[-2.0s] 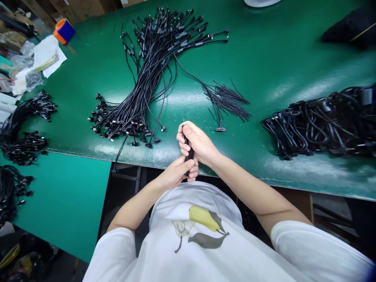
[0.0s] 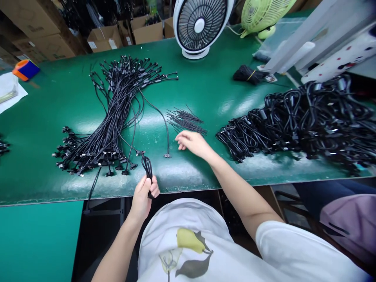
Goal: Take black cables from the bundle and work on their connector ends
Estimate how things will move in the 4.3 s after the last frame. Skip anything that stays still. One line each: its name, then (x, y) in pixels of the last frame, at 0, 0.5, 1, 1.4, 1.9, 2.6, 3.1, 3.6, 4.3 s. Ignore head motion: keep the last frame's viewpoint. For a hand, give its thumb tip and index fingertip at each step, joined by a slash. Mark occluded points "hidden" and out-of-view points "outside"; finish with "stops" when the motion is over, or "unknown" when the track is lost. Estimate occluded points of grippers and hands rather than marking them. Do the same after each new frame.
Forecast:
black cable with connectors: (148, 172) (153, 175) (161, 175) (161, 167) (159, 173) (163, 172) (165, 179) (159, 181) (161, 175)
left hand: (153, 176)/(155, 182) (157, 178)/(158, 174) (165, 176)/(166, 166) (163, 170)/(166, 164) (159, 175)/(165, 173) (166, 176)/(168, 179) (165, 181)/(168, 182) (163, 176)/(162, 183) (162, 176)/(167, 178)
right hand: (181, 137)/(178, 139) (192, 110)/(196, 106) (207, 109)/(204, 112) (169, 178)/(166, 177) (166, 174)/(165, 174) (167, 182)/(167, 180) (167, 179)/(171, 181) (162, 182)/(169, 184) (165, 176)/(168, 180)

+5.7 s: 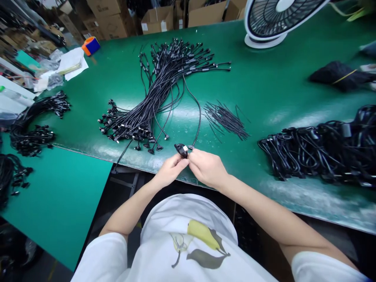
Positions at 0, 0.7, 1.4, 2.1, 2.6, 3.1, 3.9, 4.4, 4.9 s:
black cable with connectors: (183, 152) (185, 148) (186, 157) (189, 158) (201, 159) (318, 141) hidden hidden hidden
black cable with connectors: (187, 88) (187, 88) (187, 88) (187, 88) (187, 88) (187, 88) (179, 58) (162, 104) (185, 144)
left hand: (188, 158)/(187, 160) (171, 146)/(179, 141) (179, 160)/(183, 150) (186, 159)/(193, 148) (198, 162)/(208, 149) (197, 152)/(192, 136) (148, 133)/(154, 140) (104, 139)/(107, 131) (152, 157)/(156, 169)
right hand: (188, 159)/(191, 167) (193, 153)/(189, 153) (197, 160)/(195, 168) (193, 163)/(197, 164) (206, 162)/(204, 160) (290, 146)/(305, 135) outside (189, 110)/(193, 112) (223, 137)/(224, 138)

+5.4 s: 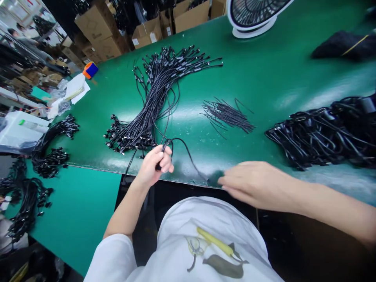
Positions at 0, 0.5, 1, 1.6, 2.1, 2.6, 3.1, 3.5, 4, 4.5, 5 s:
black cable with connectors: (170, 143) (185, 156) (197, 165) (201, 177) (196, 169) (203, 185) (203, 183) (199, 182) (194, 167) (196, 159) (201, 173)
left hand: (166, 152)/(170, 154) (185, 156)/(188, 167) (203, 177)/(201, 173) (205, 179)/(205, 183) (196, 165)/(194, 177) (209, 178)/(205, 188) (210, 179)/(208, 189) (206, 177)/(204, 188) (192, 168)/(193, 178) (190, 162)/(197, 158) (194, 173)/(203, 175)
right hand: (222, 183)/(223, 186) (207, 149)/(202, 160) (200, 150)/(196, 153) (193, 146)/(193, 156) (196, 172)/(184, 169) (205, 181)/(210, 177) (209, 181)/(213, 181) (206, 181)/(209, 182) (246, 108)/(252, 107) (195, 171)/(192, 171) (197, 180)/(196, 179)

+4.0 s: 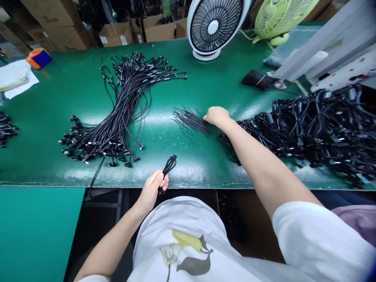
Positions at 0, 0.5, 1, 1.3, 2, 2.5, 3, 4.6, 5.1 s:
black cable with connectors: (167, 170) (165, 162) (167, 180) (166, 176) (162, 170) (163, 165) (166, 160) hidden hidden
left hand: (165, 171)/(166, 181) (163, 165)/(169, 161) (167, 176)/(175, 177) (167, 175)/(174, 171) (160, 168)/(171, 171) (169, 175)/(169, 159) (172, 167)/(170, 150) (113, 149)/(107, 141) (113, 163)/(108, 152)
right hand: (206, 116)/(209, 116) (168, 174)/(165, 174) (170, 182)/(169, 182) (168, 177)/(172, 179) (165, 170)/(171, 176) (167, 167)/(167, 169) (174, 171)/(169, 161) unknown

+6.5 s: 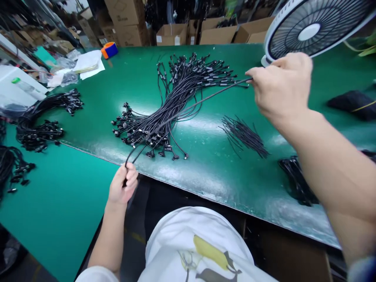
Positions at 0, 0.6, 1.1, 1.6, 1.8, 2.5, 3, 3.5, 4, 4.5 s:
black cable with connectors: (191, 107) (200, 160) (206, 168) (213, 167) (211, 170) (220, 188) (219, 185) (224, 188) (213, 176) (217, 175)
left hand: (124, 167)/(131, 168) (171, 167)/(174, 176) (206, 175)/(206, 177) (204, 170)/(199, 181) (211, 180)/(206, 177) (223, 192)/(219, 199) (221, 185)/(219, 193) (228, 193)/(224, 200) (217, 179)/(212, 186) (220, 177)/(221, 174)
right hand: (248, 86)/(238, 84) (237, 155)/(236, 155) (219, 183)/(215, 187) (230, 159)/(227, 173) (233, 159)/(222, 168) (233, 151)/(214, 165) (228, 155)/(214, 163) (223, 158)/(223, 173) (260, 150)/(260, 149) (231, 173)/(225, 172)

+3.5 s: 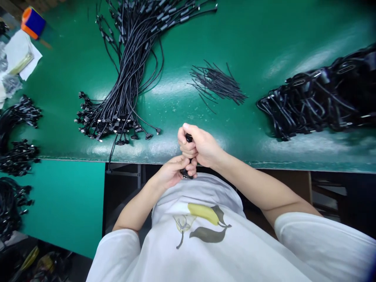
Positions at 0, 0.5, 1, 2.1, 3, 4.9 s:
black cable with connectors: (188, 156) (178, 147) (182, 144) (180, 157) (175, 138) hidden
black twist tie: hidden hidden (188, 140) hidden (177, 138) hidden
left hand: (192, 159)/(194, 165) (180, 149)/(181, 156) (182, 146)/(188, 140) (182, 157)/(183, 159) (175, 149)/(182, 162) (103, 170)/(106, 166)
right hand: (180, 125)/(184, 140) (231, 97)/(232, 95) (197, 136)/(193, 137) (182, 156)/(187, 157) (179, 136)/(186, 144) unknown

